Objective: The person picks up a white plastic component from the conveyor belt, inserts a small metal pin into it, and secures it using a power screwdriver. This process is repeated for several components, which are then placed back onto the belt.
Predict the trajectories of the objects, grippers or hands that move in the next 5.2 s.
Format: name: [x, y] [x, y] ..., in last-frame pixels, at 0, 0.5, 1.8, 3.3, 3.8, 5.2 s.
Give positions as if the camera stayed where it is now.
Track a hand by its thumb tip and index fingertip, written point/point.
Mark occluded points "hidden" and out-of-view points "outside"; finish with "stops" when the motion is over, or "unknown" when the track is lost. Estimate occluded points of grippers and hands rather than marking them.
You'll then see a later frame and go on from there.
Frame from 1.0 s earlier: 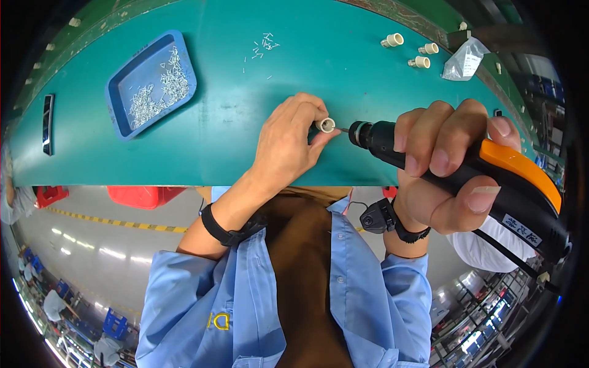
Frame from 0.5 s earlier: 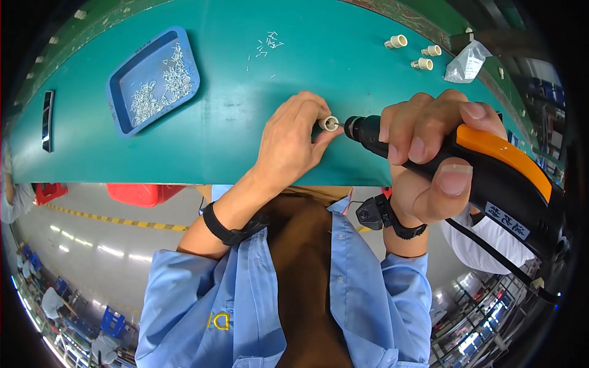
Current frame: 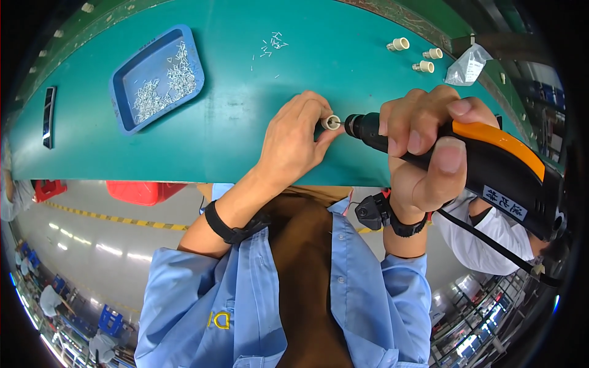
black and orange power screwdriver: [465, 161] [473, 151] [509, 202] [450, 72] [481, 150] [471, 149]
white plastic component: [331, 122] [327, 118] outside hidden hidden hidden
white plastic component: hidden hidden outside [343, 122] [339, 118] [335, 117]
small metal pin: hidden hidden hidden [286, 60] [336, 103] hidden
left hand: [337, 131]/[324, 121] [333, 125]/[323, 118] outside [342, 133]/[348, 108] [325, 108]/[332, 94] [338, 126]/[336, 110]
right hand: [448, 167]/[451, 91] [450, 153]/[465, 103] [501, 202]/[500, 168] [468, 69]/[460, 20] [525, 171]/[535, 104] [452, 137]/[457, 81]

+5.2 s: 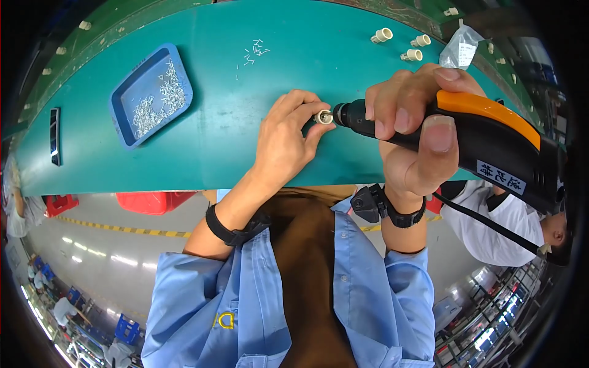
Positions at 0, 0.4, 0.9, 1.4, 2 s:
black and orange power screwdriver: [451, 133] [439, 118] [439, 95] [378, 46] [469, 153]
right hand: [424, 123]/[428, 62] [381, 101]/[390, 58] [503, 98]/[482, 19] [402, 19]/outside [521, 186]/[521, 111]

